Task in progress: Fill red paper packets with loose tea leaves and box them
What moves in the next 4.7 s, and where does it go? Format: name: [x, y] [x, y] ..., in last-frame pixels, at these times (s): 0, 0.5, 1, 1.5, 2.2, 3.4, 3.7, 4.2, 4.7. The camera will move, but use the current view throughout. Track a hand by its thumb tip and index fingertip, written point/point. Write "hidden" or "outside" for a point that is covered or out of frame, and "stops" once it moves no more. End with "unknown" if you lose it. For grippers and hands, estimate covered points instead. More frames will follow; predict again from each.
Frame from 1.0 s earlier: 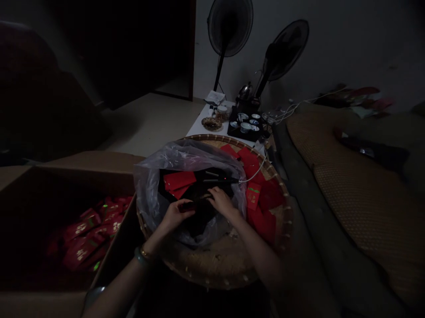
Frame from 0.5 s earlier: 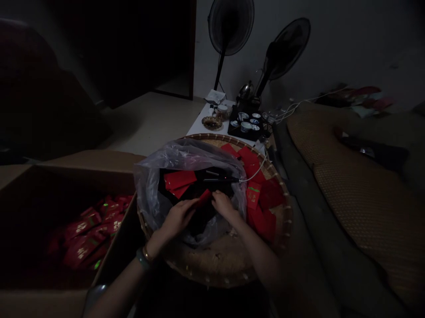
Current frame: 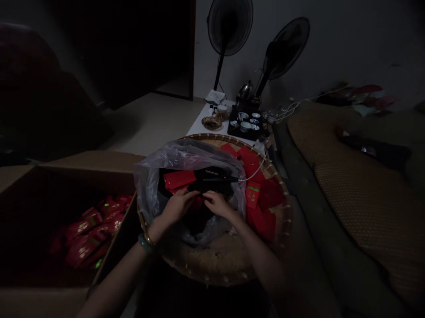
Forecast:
red paper packet: [197, 202] [192, 208] [194, 208] [188, 207] [191, 205] [200, 193] [206, 192] [213, 198] [213, 200]
left hand: [192, 199]/[199, 191] [187, 204]/[186, 206] [183, 207]/[189, 203] [182, 208]/[189, 200] [194, 214]/[195, 203] [209, 198]/[206, 194] [215, 196]/[211, 192] [222, 200]/[217, 196] [221, 204]/[215, 199]
right hand: [205, 201]/[199, 196] [211, 204]/[203, 202] [207, 200]/[204, 197] [196, 206]/[189, 203] [197, 200]/[194, 197] [218, 182]/[216, 170] [220, 191]/[215, 175] [218, 191]/[216, 180] [217, 189]/[217, 181]

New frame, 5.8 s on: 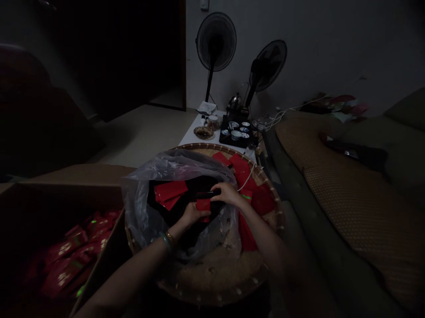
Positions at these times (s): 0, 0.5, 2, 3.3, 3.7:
red paper packet: [203, 208] [203, 211] [197, 216] [185, 232] [190, 226]
left hand: [212, 214]/[206, 210] [203, 195]/[203, 193] [198, 200]/[198, 200] [175, 223]/[176, 217] [172, 221]/[176, 215]
right hand: [210, 200]/[210, 191] [209, 201]/[209, 193] [201, 200]/[200, 202] [187, 231]/[189, 228] [192, 220]/[193, 219]

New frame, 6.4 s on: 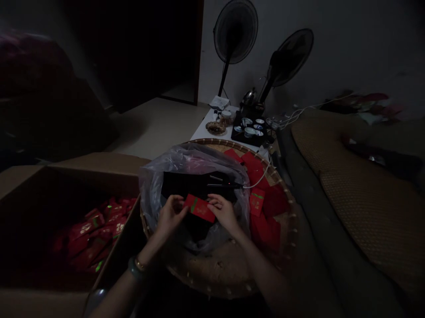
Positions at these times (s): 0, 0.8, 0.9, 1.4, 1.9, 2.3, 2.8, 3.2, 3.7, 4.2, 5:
red paper packet: [200, 208] [202, 211] [204, 214] [207, 216] [205, 218] [201, 213] [195, 208] [188, 209] [190, 209] [192, 211] [190, 216]
left hand: [188, 206]/[186, 197] [198, 214]/[200, 211] [196, 217]/[199, 213] [196, 211]/[199, 208] [197, 220]/[203, 210] [202, 222]/[210, 207] [194, 218]/[197, 198] [192, 214]/[190, 201] [194, 215]/[190, 200] [196, 218]/[192, 200] [192, 215]/[196, 204]
right hand: [208, 207]/[206, 198] [209, 204]/[207, 199] [210, 206]/[209, 208] [206, 219]/[202, 213] [213, 214]/[205, 218] [200, 219]/[197, 220] [188, 212]/[187, 216] [204, 195]/[197, 188] [199, 186]/[191, 182] [197, 194]/[189, 183] [209, 203]/[208, 195]

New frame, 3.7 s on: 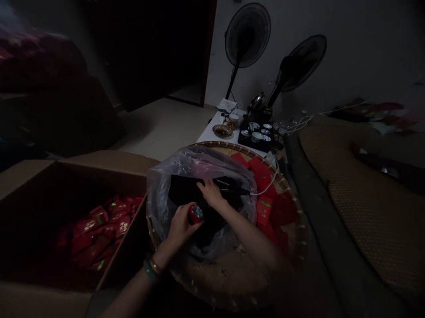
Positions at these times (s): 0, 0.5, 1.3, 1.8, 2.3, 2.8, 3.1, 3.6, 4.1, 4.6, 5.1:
red paper packet: [196, 214] [198, 216] [197, 221] [194, 220] [197, 222] [207, 219] [207, 221] [208, 224] [210, 225] [208, 223] [208, 222]
handful of dark tea leaves: hidden hidden hidden [218, 211] [220, 211] [223, 213] [219, 214] [217, 219] [217, 220] hidden hidden
left hand: [201, 220]/[196, 204] [202, 223]/[198, 204] [199, 220]/[203, 209] [190, 217]/[196, 208] [194, 216]/[198, 212] [205, 214]/[206, 210] [202, 216]/[206, 215] [200, 218]/[210, 214] [204, 221]/[215, 215] [203, 220]/[209, 205] [205, 220]/[209, 202]
right hand: [205, 190]/[197, 185] [203, 198]/[196, 186] [216, 209]/[215, 200] [219, 205]/[218, 199] [225, 205]/[220, 203] [221, 220]/[219, 205] [214, 224]/[214, 208] [216, 228]/[209, 213] [215, 225]/[210, 217] [214, 232]/[209, 225] [216, 225]/[209, 222]

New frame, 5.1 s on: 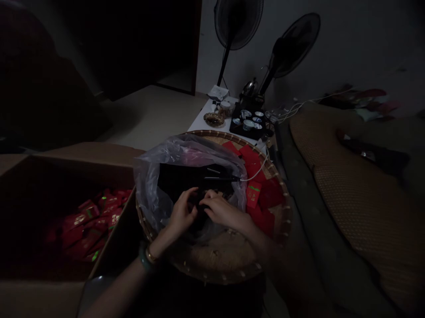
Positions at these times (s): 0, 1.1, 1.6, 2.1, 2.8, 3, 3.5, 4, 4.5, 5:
left hand: [195, 207]/[198, 189] [195, 206]/[200, 198] [191, 207]/[198, 196] [192, 203]/[196, 195] [188, 200]/[189, 191] [188, 201]/[190, 192] [191, 201]/[190, 193] stops
right hand: [206, 211]/[199, 208] [205, 212]/[197, 211] [201, 209]/[199, 209] [200, 208]/[197, 208] [201, 209]/[197, 198] [199, 205]/[196, 204] [200, 212]/[198, 207] [204, 204]/[199, 202] [212, 197]/[205, 194] [199, 202]/[196, 201]

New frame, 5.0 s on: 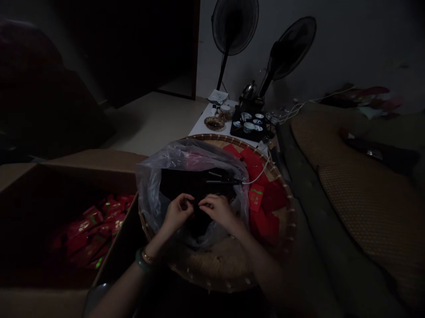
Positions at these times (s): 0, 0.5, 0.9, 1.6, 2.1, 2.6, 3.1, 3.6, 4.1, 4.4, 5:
red paper packet: [196, 210] [197, 211] [200, 207] [199, 209] [204, 216] [209, 214] [209, 212] [210, 213] [207, 212] [207, 208] [209, 209]
left hand: [193, 208]/[193, 200] [193, 207]/[193, 199] [200, 216]/[200, 196] [207, 217]/[203, 216] [210, 205]/[210, 209] [212, 205]/[211, 207] [210, 204]/[210, 205] [213, 205]/[211, 206] [218, 211]/[212, 210] [215, 214]/[212, 208] [214, 216]/[214, 204]
right hand: [201, 206]/[197, 205] [197, 217]/[196, 213] [203, 205]/[202, 209] [206, 215]/[206, 215] [211, 207]/[212, 209] [211, 211]/[218, 214] [211, 210]/[216, 210] [216, 204]/[214, 199] [214, 204]/[214, 204] [217, 206]/[215, 201] [215, 213]/[216, 215]

